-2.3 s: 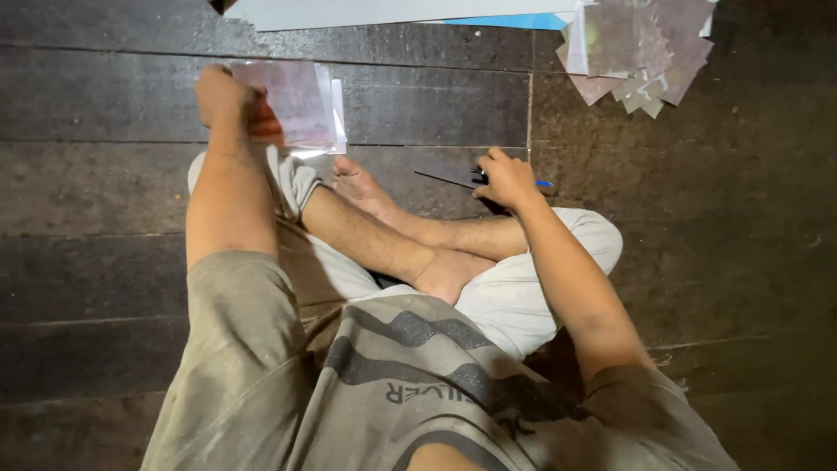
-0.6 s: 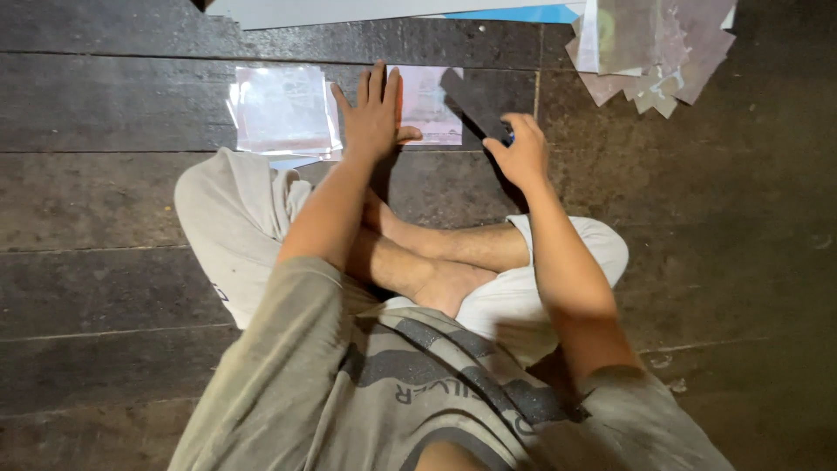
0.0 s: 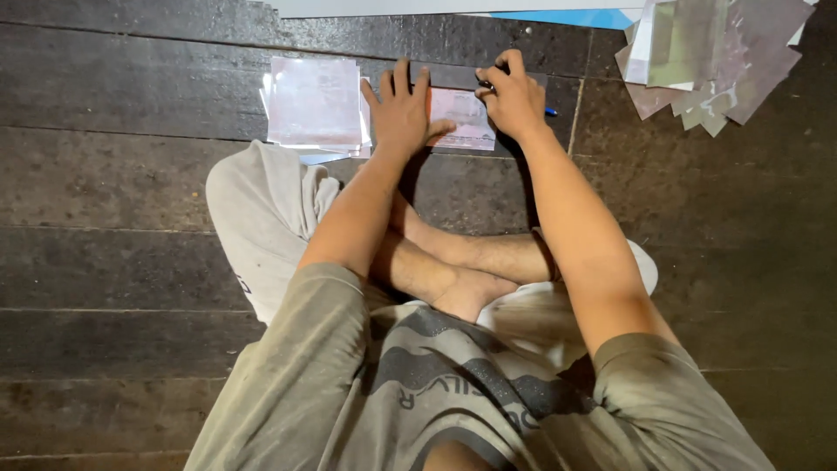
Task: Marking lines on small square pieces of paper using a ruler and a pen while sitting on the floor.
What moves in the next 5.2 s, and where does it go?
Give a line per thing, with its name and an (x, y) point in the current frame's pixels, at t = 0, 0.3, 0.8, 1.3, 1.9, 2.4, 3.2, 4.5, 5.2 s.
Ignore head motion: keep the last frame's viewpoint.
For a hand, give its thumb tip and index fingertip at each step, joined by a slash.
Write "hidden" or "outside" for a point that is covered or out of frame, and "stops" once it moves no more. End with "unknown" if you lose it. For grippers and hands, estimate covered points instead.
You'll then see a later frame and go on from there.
pinkish square paper: (459, 114) (459, 114) (459, 114) (459, 114) (459, 114) (459, 114) (469, 159) (459, 139) (459, 139)
dark metal ruler: (468, 79) (470, 76) (469, 75) (472, 77) (478, 97) (522, 157) (556, 135) (475, 100) (488, 99)
blue pen: (519, 98) (505, 84) (470, 104) (456, 98) (582, 153) (568, 193) (567, 177) (529, 122) (498, 135)
left hand: (455, 125)/(421, 68) (426, 71)/(414, 66) (422, 71)/(405, 56) (422, 71)/(407, 58) (438, 110)/(423, 81) (492, 139)/(479, 110) (457, 203)/(470, 153) (450, 125)/(427, 89) (440, 92)/(428, 84)
right hand: (481, 89)/(481, 77) (484, 81)/(488, 68) (455, 104)/(464, 102) (446, 94)/(456, 98) (585, 140)/(594, 130) (537, 182)/(550, 159) (538, 174)/(562, 158) (492, 117)/(490, 86) (506, 106)/(510, 110)

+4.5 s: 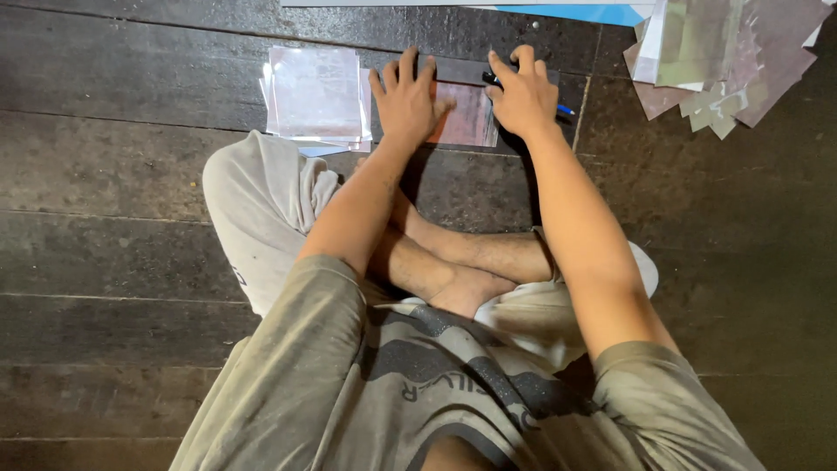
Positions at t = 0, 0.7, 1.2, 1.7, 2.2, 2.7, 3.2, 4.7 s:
pinkish square paper: (462, 113) (462, 113) (462, 113) (462, 113) (479, 133) (458, 129) (467, 115) (465, 115)
dark metal ruler: (476, 72) (490, 71) (487, 65) (492, 83) (529, 150) (562, 118) (533, 103) (477, 75)
blue pen: (531, 96) (498, 105) (478, 92) (577, 138) (562, 174) (572, 163) (553, 148) (530, 97)
left hand: (450, 99)/(428, 60) (441, 63)/(428, 55) (431, 55)/(419, 48) (443, 94)/(430, 60) (491, 136)/(480, 99) (441, 165)/(430, 134) (456, 151)/(435, 92) (464, 117)/(431, 74)
right hand: (494, 90)/(492, 57) (507, 74)/(512, 80) (465, 82)/(475, 92) (567, 123)/(565, 110) (547, 179)/(557, 155) (541, 160)/(564, 143) (533, 154)/(559, 121) (503, 94)/(506, 66)

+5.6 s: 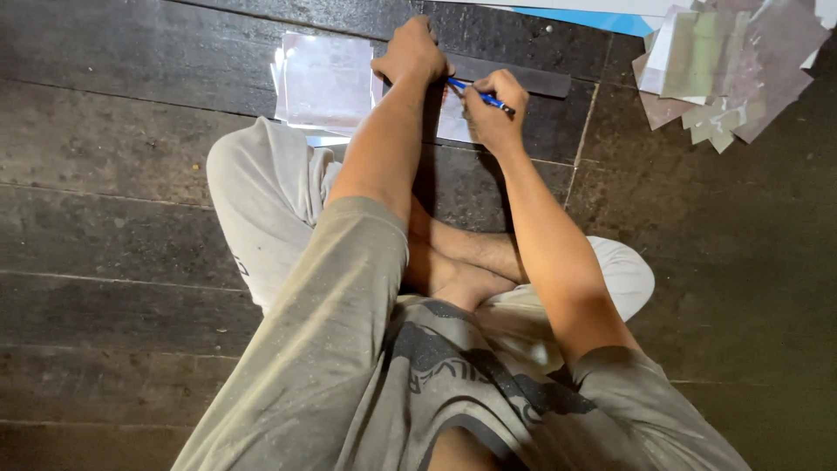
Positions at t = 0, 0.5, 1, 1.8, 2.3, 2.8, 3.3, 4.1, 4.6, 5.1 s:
pinkish square paper: (460, 113) (460, 113) (460, 113) (473, 149) (473, 123) (481, 119) (472, 116) stops
dark metal ruler: (500, 75) (505, 75) (505, 151) (558, 130) (551, 127) (512, 122) (489, 91) (481, 78) (489, 73) (493, 77)
blue pen: (479, 94) (570, 111) (557, 178) (570, 172) (567, 171) (555, 157) (550, 115) (544, 105) (498, 94) (481, 93)
left hand: (449, 72)/(436, 44) (448, 72)/(435, 41) (466, 149)/(471, 129) (451, 183)/(451, 140) (486, 157)/(464, 101) (483, 146)/(448, 79) (486, 146)/(448, 81) (446, 70)/(432, 63) (439, 67)/(426, 50) (441, 69)/(429, 50)
right hand: (470, 91)/(481, 96) (564, 103)/(572, 110) (522, 179)/(525, 126) (546, 172)/(574, 157) (543, 171)/(570, 150) (529, 155)/(539, 126) (503, 115)/(508, 87) (505, 96)/(508, 68) (501, 72)/(493, 86) (476, 89)/(486, 98)

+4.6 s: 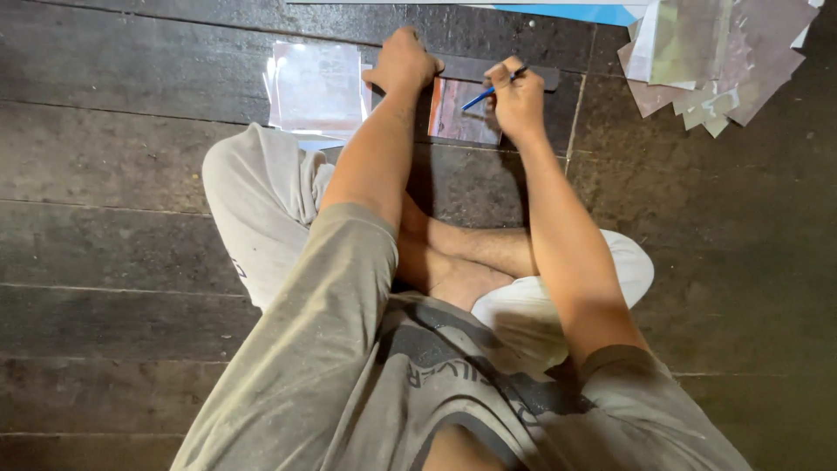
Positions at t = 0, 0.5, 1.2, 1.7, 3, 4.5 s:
pinkish square paper: (464, 105) (464, 105) (464, 105) (485, 102) (680, 109) (693, 106)
pinkish square paper: hidden hidden hidden hidden (332, 100) (434, 121)
dark metal ruler: (484, 71) (484, 71) (512, 133) (566, 204) stops
blue pen: (493, 89) (476, 89) (580, 168) (584, 184) (664, 197) (619, 227)
left hand: (436, 68)/(423, 52) (438, 69)/(426, 52) (459, 129)/(450, 101) (467, 117)/(446, 62) (394, 99)/(337, 76) (405, 144)/(389, 87)
right hand: (494, 67)/(488, 82) (471, 86)/(482, 94) (597, 152)/(598, 148) (586, 150)/(589, 147) (705, 142)/(711, 143) (572, 215)/(567, 172)

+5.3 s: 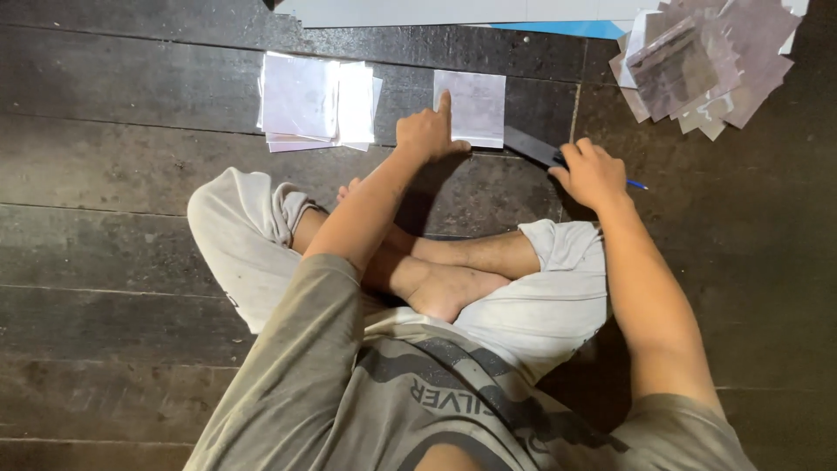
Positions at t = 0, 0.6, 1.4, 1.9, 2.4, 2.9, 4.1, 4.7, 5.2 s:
dark metal ruler: (539, 149) (521, 109) (462, 62) (471, 58) (476, 72) (473, 72) (481, 65) (472, 66) (467, 63)
blue pen: (604, 173) (578, 140) (520, 92) (545, 88) (543, 113) (536, 110) (540, 81) (506, 90) (477, 89)
left hand: (467, 144)/(443, 96) (461, 125)/(431, 73) (438, 73)/(430, 69) (437, 69)/(425, 58) (466, 127)/(449, 75) (469, 125)/(443, 57) (444, 62)/(433, 56) stops
right hand: (555, 170)/(567, 152) (532, 134)/(544, 113) (474, 85)/(480, 63) (522, 80)/(520, 66) (506, 104)/(513, 78) (502, 101)/(508, 78) (521, 74)/(518, 63) (515, 73)/(502, 83) (467, 85)/(477, 89)

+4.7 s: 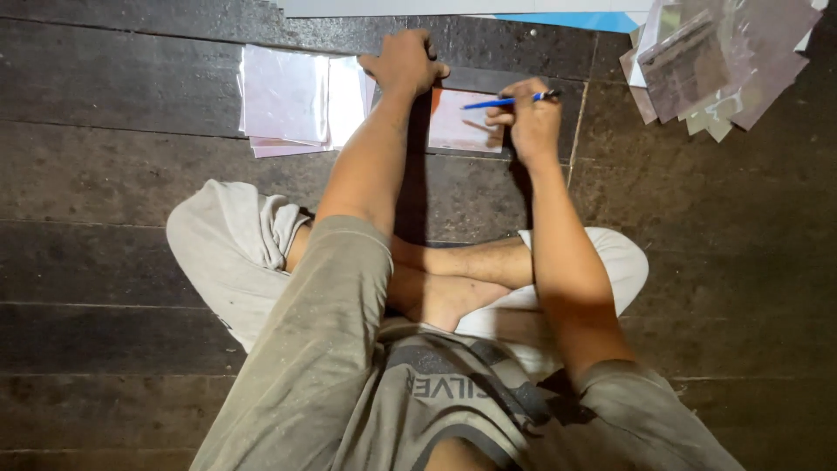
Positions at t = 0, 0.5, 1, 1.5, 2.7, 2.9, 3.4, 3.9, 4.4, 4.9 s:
pinkish square paper: (466, 115) (466, 115) (466, 115) (466, 115) (469, 164) (485, 152) (483, 130) stops
dark metal ruler: (481, 80) (478, 77) (478, 76) (480, 81) (577, 110) (566, 112) (522, 129) (495, 116) (495, 91) (502, 91)
blue pen: (510, 101) (481, 99) (469, 96) (561, 110) (578, 161) (574, 161) (552, 155) (547, 135) (542, 114) (540, 100)
left hand: (444, 71)/(430, 60) (444, 68)/(431, 60) (440, 67)/(428, 59) (443, 75)/(429, 62) (443, 207)/(435, 162) (468, 189)/(451, 152) (484, 155)/(449, 117) (489, 154)/(448, 109) (460, 92)/(450, 88) (462, 91)/(451, 76)
right hand: (521, 83)/(506, 93) (470, 95)/(480, 99) (459, 94)/(472, 97) (552, 106)/(563, 112) (554, 155)/(576, 156) (545, 157)/(572, 155) (532, 162)/(546, 133) (522, 127)/(513, 113) (518, 107)/(519, 93) (535, 84)/(533, 92)

